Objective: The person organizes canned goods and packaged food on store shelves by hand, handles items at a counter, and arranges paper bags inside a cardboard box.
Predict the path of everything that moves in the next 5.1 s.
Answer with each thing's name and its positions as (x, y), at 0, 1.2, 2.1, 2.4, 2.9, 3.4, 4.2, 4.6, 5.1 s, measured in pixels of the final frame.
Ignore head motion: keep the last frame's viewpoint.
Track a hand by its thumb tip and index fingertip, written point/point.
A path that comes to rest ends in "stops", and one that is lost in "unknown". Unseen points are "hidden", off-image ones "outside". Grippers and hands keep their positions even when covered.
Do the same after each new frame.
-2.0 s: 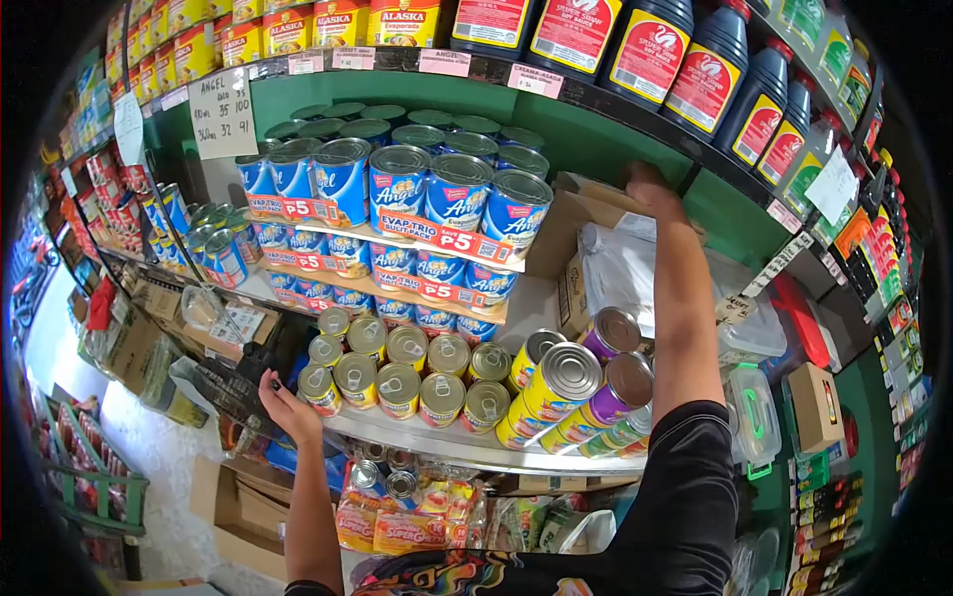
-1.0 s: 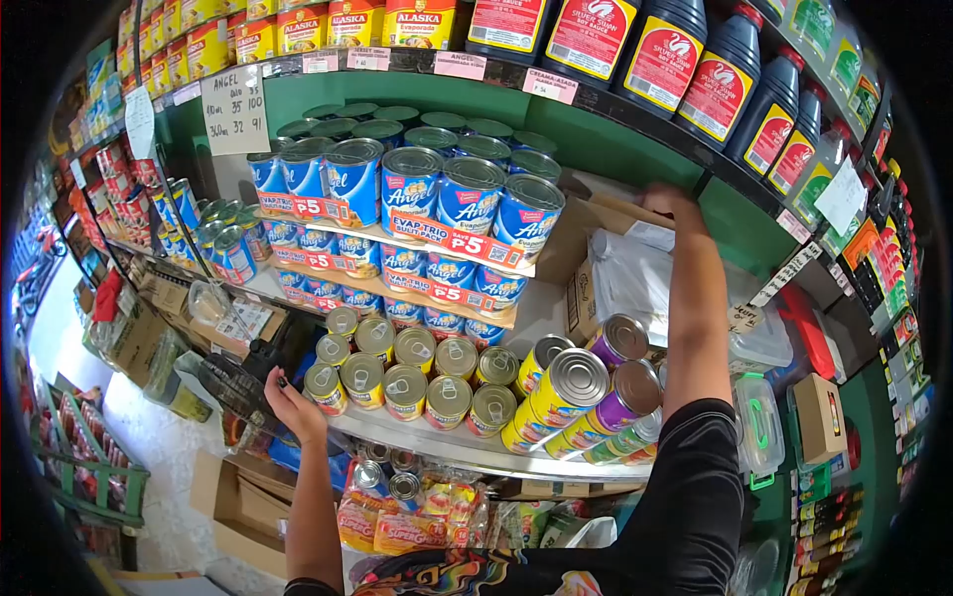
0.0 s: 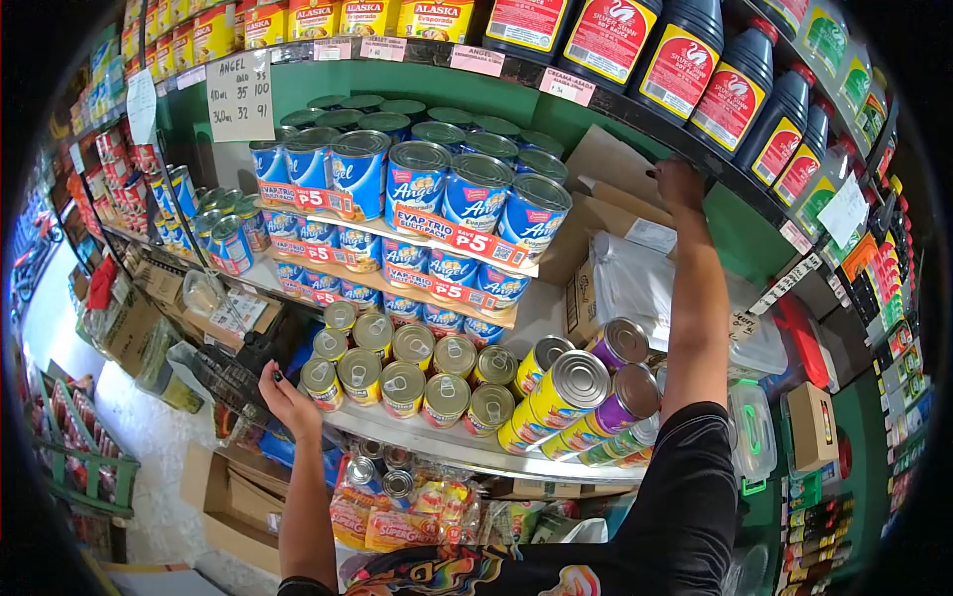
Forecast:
white cardboard sheet: (614, 164) (688, 260) (316, 138) (291, 144) (315, 129) hidden hidden hidden (324, 129)
blue Angel milk can: (396, 484) (396, 484) (396, 484) (396, 484) (396, 484) (396, 484) (409, 516) (416, 530) (384, 487)
right hand: (658, 168)/(663, 169) (769, 310)/(769, 303) (329, 166)/(339, 169) (292, 213)/(313, 196) (339, 161)/(327, 153) (334, 373)/(326, 352) (428, 530)/(428, 493) (459, 535)/(407, 498) (415, 567)/(422, 448)

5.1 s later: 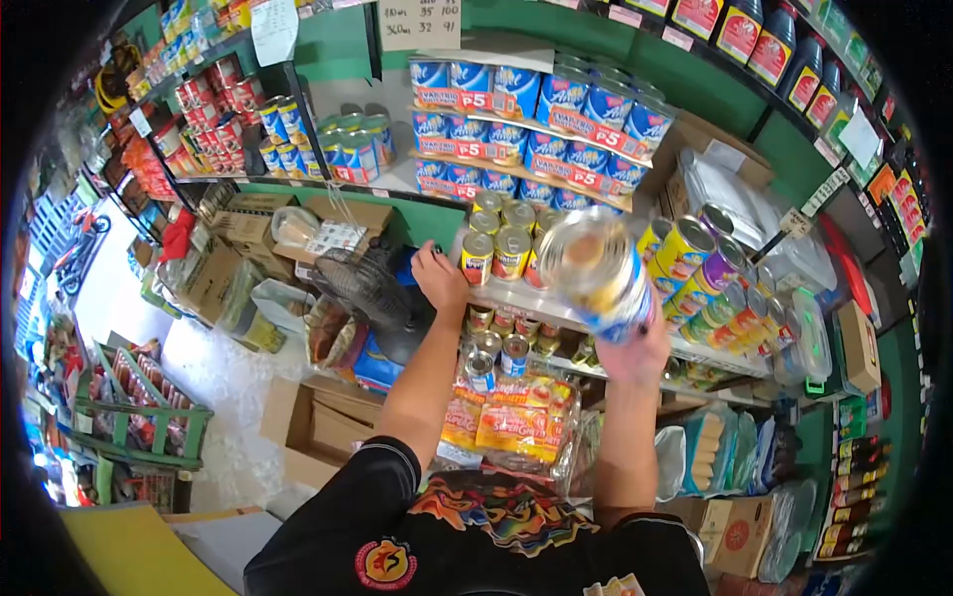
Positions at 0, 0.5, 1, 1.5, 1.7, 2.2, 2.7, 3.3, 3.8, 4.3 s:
blue Angel milk can: (599, 274) (560, 49) (493, 25) (522, 29) (533, 32) (540, 32) (548, 31) (549, 36) (575, 52) (606, 379)
left hand: (438, 253)/(431, 242) (440, 254)/(430, 241) (437, 254)/(431, 240) (439, 253)/(430, 239) (437, 253)/(429, 239) (435, 252)/(427, 240) (434, 254)/(424, 240) (434, 255)/(425, 241) (435, 253)/(425, 240) (455, 173)/(439, 153)
right hand: (641, 318)/(618, 249) (562, 55)/(589, 51) (501, 19)/(515, 5) (540, 9)/(541, 3) (553, 8)/(546, 3) (553, 11)/(549, 7) (557, 30)/(559, 13) (556, 14)/(553, 16) (582, 21)/(571, 28) (619, 396)/(628, 314)

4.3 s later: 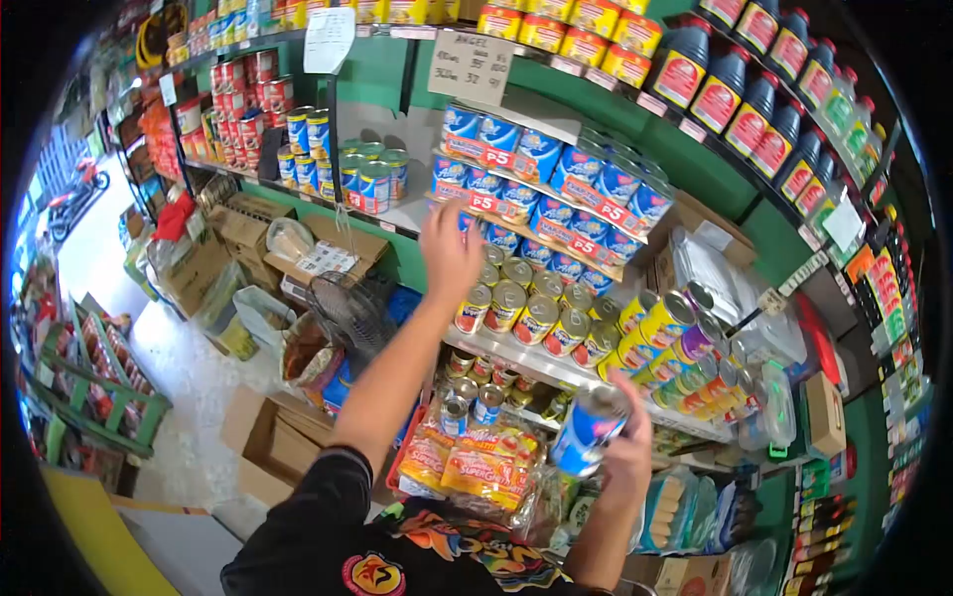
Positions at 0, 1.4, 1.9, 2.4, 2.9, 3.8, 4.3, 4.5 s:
white cardboard sheet: (533, 113) (544, 139) (665, 187) (769, 260) (750, 224) (743, 212) (736, 209) (728, 201)
blue Angel milk can: (590, 429) (562, 541) (577, 536) (593, 539) (602, 546) (599, 569) stops
left hand: (475, 225)/(464, 203) (522, 164)/(482, 140) (565, 265)/(530, 208) (730, 233)/(769, 256) (738, 201)/(769, 219) (734, 190)/(752, 192) (724, 186)/(736, 179) (714, 170)/(723, 162)
right hand: (602, 444)/(613, 374) (553, 554)/(584, 512) (569, 547)/(597, 509) (584, 548)/(612, 517) (593, 553)/(622, 527) (593, 571)/(617, 558) (586, 566)/(612, 550) (591, 563)/(616, 548)

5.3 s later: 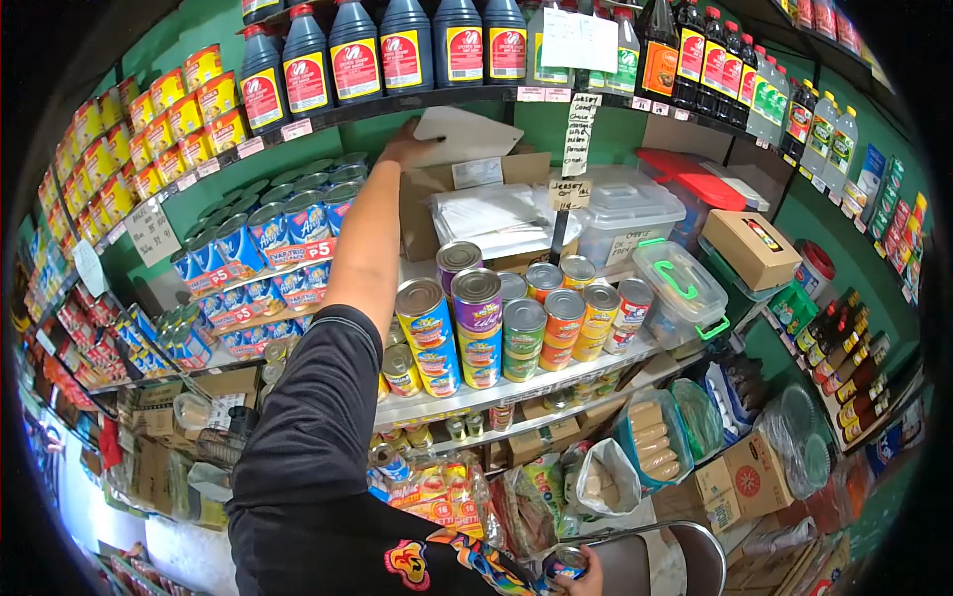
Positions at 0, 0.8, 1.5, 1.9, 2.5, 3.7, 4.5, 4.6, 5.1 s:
blue Angel milk can: (563, 569) (538, 517) (299, 527) (186, 368) (217, 335) stops
blue Angel milk can: (368, 486) (368, 486) (368, 486) (368, 486) (368, 486) (368, 487) (299, 503) (269, 491) (225, 463)
left hand: (432, 139)/(420, 130) (384, 216)/(392, 192) (282, 526)/(294, 510) (195, 375)/(173, 357) (221, 342)/(203, 321) (366, 497)/(343, 470) (258, 490)/(280, 485) (227, 490)/(248, 480) (202, 483)/(218, 465)
right hand: (557, 574)/(580, 546) (538, 520)/(552, 493) (349, 439)/(345, 416) (359, 411)/(374, 393) (375, 421)/(389, 398) stops

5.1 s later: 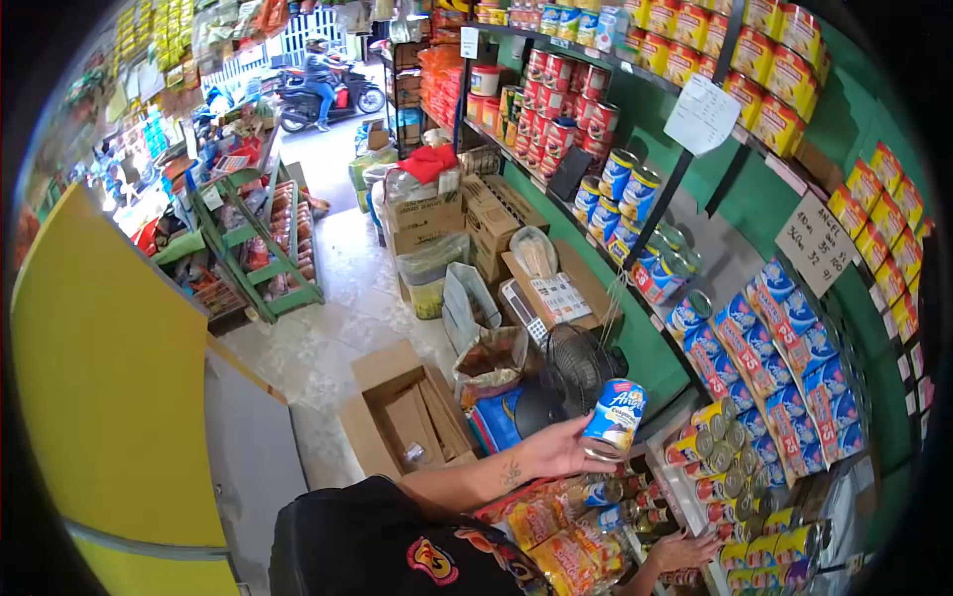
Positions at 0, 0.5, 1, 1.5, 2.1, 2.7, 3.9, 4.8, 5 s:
blue Angel milk can: (614, 419) (618, 368) (720, 272) (723, 284) (712, 296) hidden hidden hidden (713, 297)
blue Angel milk can: (615, 516) (615, 516) (615, 516) hidden hidden hidden (625, 527) (724, 254) (733, 258)
left hand: (589, 413)/(619, 424) (623, 353)/(631, 349) (706, 283)/(740, 264) (714, 277)/(738, 276) (702, 291)/(724, 292) (709, 301)/(709, 291) (613, 526)/(636, 503) (716, 262)/(741, 232) (728, 267)/(749, 238)

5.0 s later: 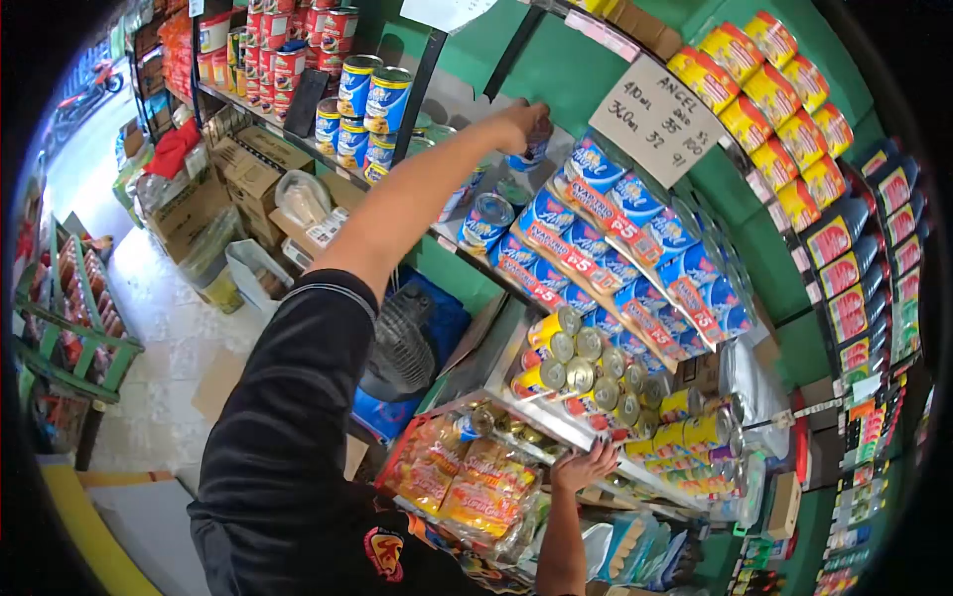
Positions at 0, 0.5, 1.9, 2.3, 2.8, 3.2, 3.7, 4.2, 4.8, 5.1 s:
blue Angel milk can: (529, 145) (529, 168) hidden hidden hidden hidden hidden hidden hidden hidden
blue Angel milk can: (472, 425) (472, 425) (472, 425) (477, 424) (469, 433) (403, 422) (512, 175) (519, 188) (510, 197) (510, 197)
left hand: (525, 156)/(548, 116) (519, 182)/(540, 163) unknown

